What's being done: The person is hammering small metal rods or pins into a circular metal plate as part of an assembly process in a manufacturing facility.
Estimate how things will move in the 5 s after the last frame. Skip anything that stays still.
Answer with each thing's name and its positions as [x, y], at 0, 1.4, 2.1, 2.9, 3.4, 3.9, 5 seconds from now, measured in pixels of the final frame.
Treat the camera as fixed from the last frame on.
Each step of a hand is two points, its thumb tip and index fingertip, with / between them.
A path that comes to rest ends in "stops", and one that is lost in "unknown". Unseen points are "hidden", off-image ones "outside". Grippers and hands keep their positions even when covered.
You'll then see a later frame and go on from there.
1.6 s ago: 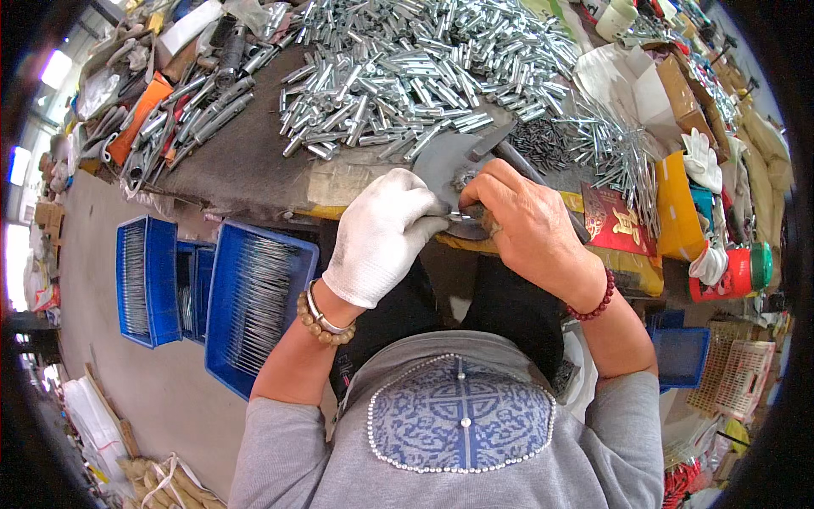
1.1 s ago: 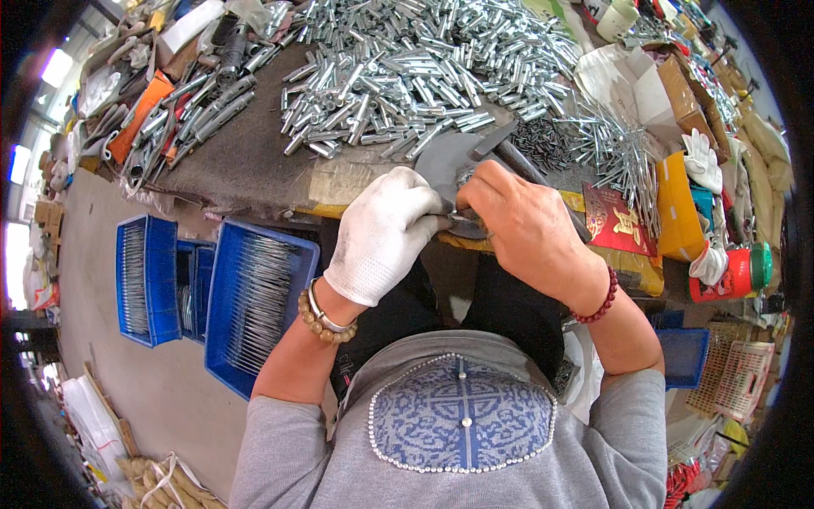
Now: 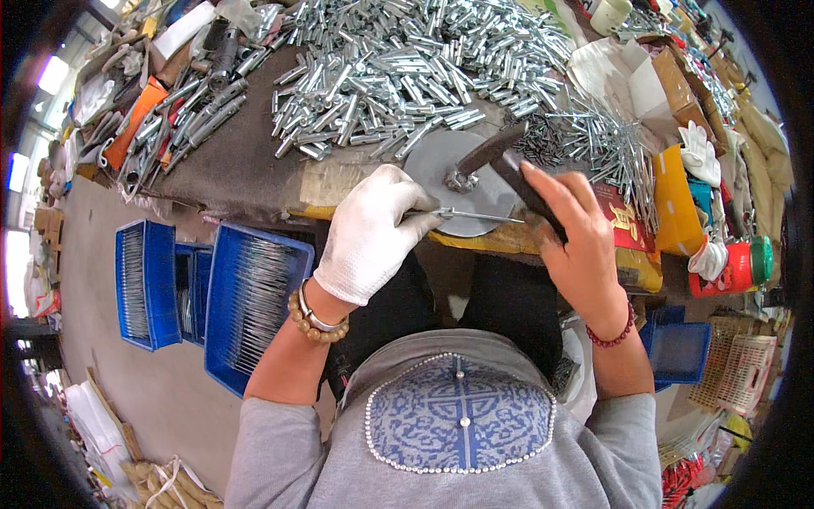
dark-handled hammer: [516, 177] [495, 176] [489, 178] [505, 204] [500, 189] [513, 169] [513, 169]
silver socket with hinged rod: [463, 214] [437, 208] [448, 213] [451, 211] [453, 213] [450, 229] [262, 289]
left hand: [429, 222]/[424, 209] [413, 226]/[441, 201] [424, 226]/[437, 202] [419, 221]/[418, 209] [421, 229]/[417, 212] [412, 227]/[411, 200] [266, 284]/[254, 285]
right hand: [542, 226]/[527, 169] [538, 215]/[516, 181] [509, 229]/[502, 213] [553, 239]/[509, 186] [530, 227]/[501, 174] [485, 286]/[478, 255] [552, 214]/[547, 183]

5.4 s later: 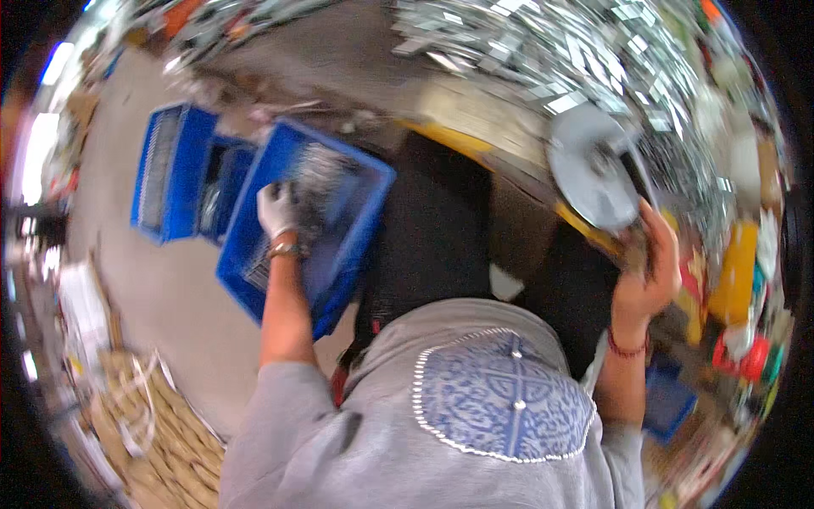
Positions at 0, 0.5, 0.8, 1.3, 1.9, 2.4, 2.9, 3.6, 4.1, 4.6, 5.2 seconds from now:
left hand: [287, 182]/[274, 182] [354, 214]/[342, 197] [348, 210]/[340, 197] [358, 219]/[344, 204] [430, 212]/[427, 196] [404, 234]/[403, 207] [427, 231]/[419, 203] [511, 137]/[527, 121] [542, 118]/[546, 110] [516, 93]/[525, 80] [375, 228]/[375, 217]
right hand: [634, 230]/[643, 204] [697, 276]/[710, 229] [701, 276]/[713, 229] [609, 317]/[600, 313] [566, 231]/[563, 223] [590, 428]/[591, 421] [536, 293]/[536, 282] [551, 284]/[545, 266] [665, 232]/[676, 205] [653, 250]/[665, 235] [551, 335]/[550, 327]

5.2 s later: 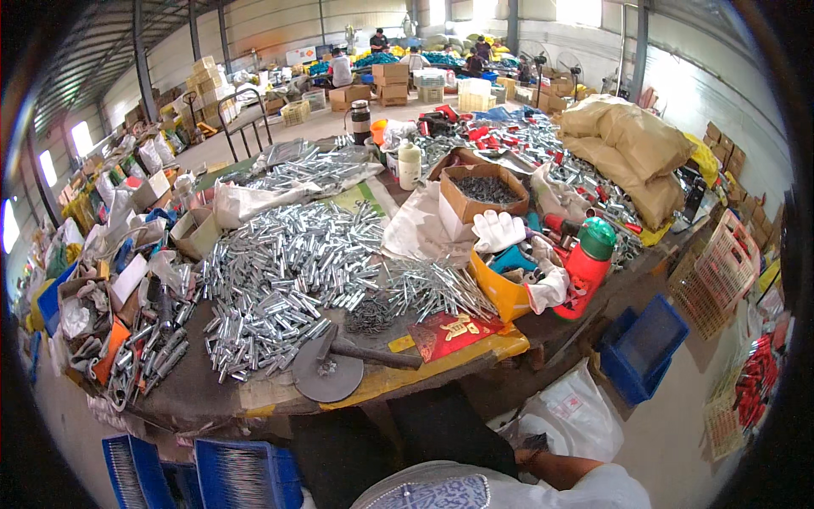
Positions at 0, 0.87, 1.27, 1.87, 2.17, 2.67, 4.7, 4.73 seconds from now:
short silver socket tube: hidden hidden hidden hidden hidden [296, 383] [326, 394] [326, 393]
thin silver rod: hidden hidden hidden hidden [469, 301] [366, 377] [345, 383] [345, 383]
left hand: [300, 486]/[297, 480] [310, 407]/[320, 407] [292, 481]/[304, 479] [264, 418]/[260, 411] [271, 388]/[263, 376] [294, 397]/[288, 382] [323, 403]/[317, 395] [324, 404]/[317, 395]
right hand: [495, 444]/[490, 441] [384, 398]/[375, 395] [493, 461]/[488, 457] [477, 312]/[467, 293] [479, 307]/[470, 285] [378, 384]/[367, 373] [367, 375]/[356, 379] [367, 376]/[356, 379]

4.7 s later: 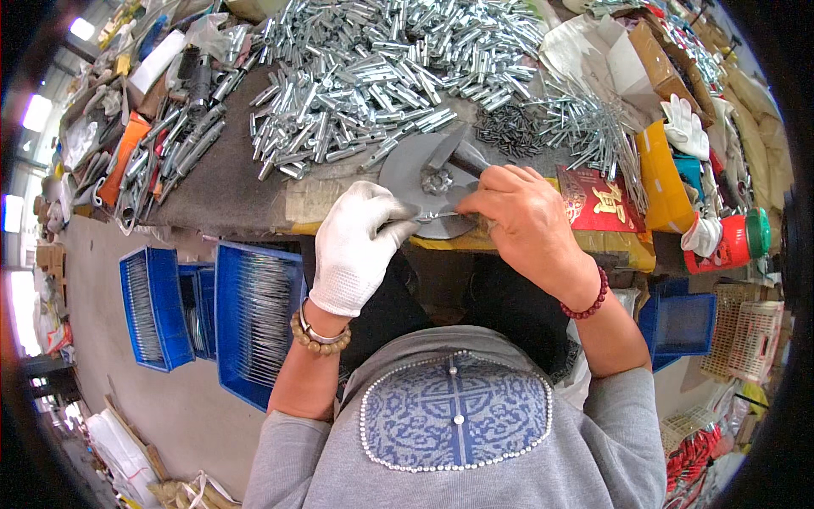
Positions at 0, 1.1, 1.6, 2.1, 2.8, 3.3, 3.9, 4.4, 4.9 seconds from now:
short silver socket tube: [417, 216] [418, 219] [422, 218] [423, 208] [403, 220] stops
right hand: [489, 213]/[472, 212] [532, 164]/[519, 149] [439, 211]/[410, 169] [455, 206]/[425, 163] [430, 214]/[405, 168] [422, 227]/[399, 182] [425, 226]/[402, 183] [428, 223]/[405, 187] [427, 226]/[400, 190]

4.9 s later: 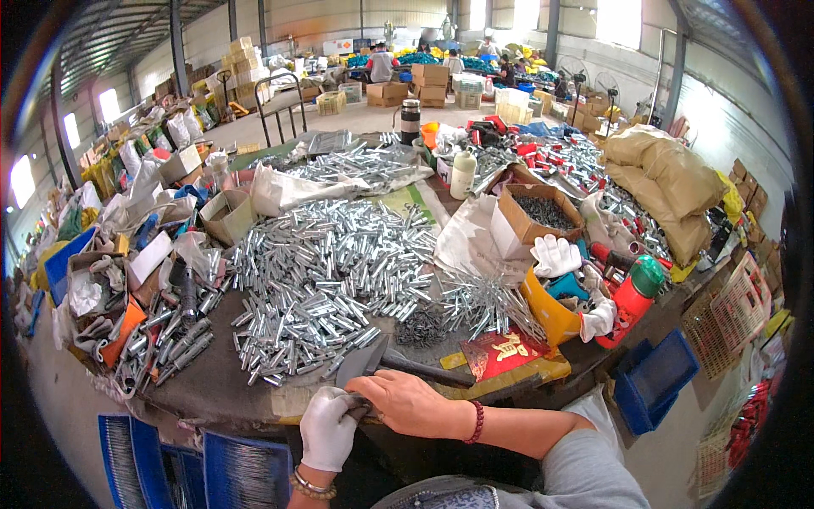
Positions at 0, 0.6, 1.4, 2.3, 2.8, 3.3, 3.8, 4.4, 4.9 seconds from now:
short silver socket tube: [357, 403] [375, 394] [371, 399] [370, 392] [372, 394] [371, 397] [372, 397] [364, 397] [362, 398]
thin silver rod: hidden [405, 384] [390, 392] [391, 386] [390, 389] [390, 389] [399, 387] [390, 392] [392, 389]
right hand: [376, 407]/[351, 386] [395, 389]/[379, 365] [388, 394]/[360, 380] [402, 386]/[385, 351] [391, 385]/[372, 354] [390, 388]/[362, 366] [425, 384]/[401, 372] [424, 392]/[408, 389] [443, 373]/[410, 352]

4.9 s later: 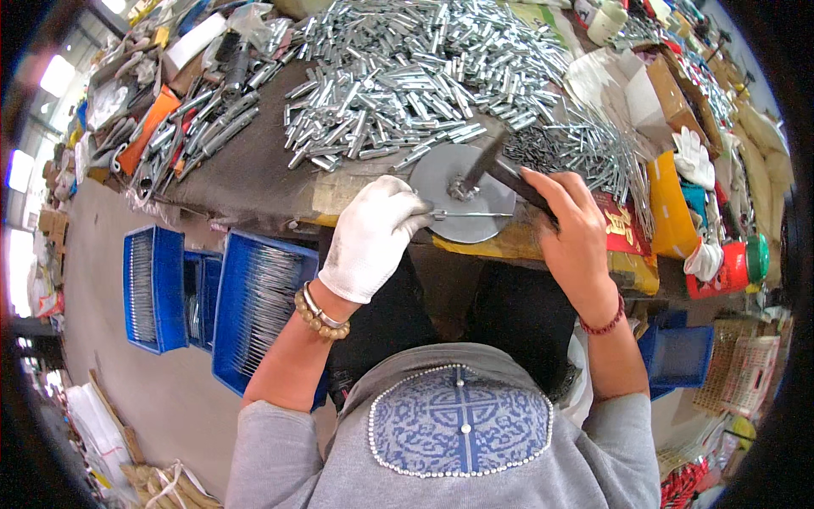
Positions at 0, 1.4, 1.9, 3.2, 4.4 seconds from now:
dark-handled hammer: [514, 179] [514, 174] [514, 174] [507, 202] [501, 186]
thin silver rod: [477, 214] [475, 216] [471, 222] [477, 215] [459, 256]
left hand: [420, 219]/[423, 206] [416, 220]/[435, 202] [410, 222]/[435, 205] [422, 228]/[421, 214] [415, 249]/[407, 215]
right hand: [545, 219]/[521, 173] [515, 232]/[503, 211] [515, 233]/[504, 223] [536, 244]/[514, 207] [470, 294]/[468, 267]

